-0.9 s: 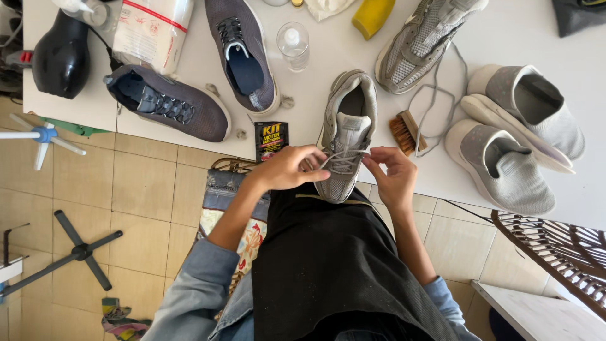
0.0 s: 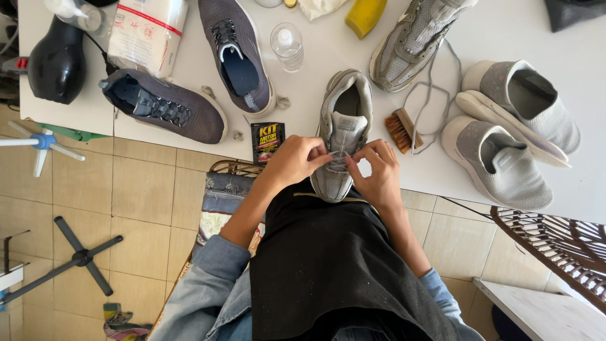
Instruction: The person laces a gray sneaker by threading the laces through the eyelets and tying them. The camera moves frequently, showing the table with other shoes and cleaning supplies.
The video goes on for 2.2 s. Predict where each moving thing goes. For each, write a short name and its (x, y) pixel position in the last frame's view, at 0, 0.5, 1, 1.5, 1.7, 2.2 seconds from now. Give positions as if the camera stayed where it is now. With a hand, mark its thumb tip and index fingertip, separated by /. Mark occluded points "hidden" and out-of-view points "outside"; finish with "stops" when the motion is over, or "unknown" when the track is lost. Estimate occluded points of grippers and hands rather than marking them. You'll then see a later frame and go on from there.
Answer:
gray sneaker's shoelace: (340, 157) (342, 159) (336, 166) (339, 165) (348, 167) (332, 158)
left hand: (328, 159)/(321, 160) (329, 161)/(323, 163) (318, 172)/(317, 176) (324, 173)/(324, 174) (335, 173)/(340, 175) (320, 158)/(325, 149)
right hand: (345, 156)/(356, 162) (355, 154)/(347, 149) (346, 162)/(352, 166) (351, 170)/(355, 171) (348, 174)/(339, 164) (338, 162)/(336, 158)

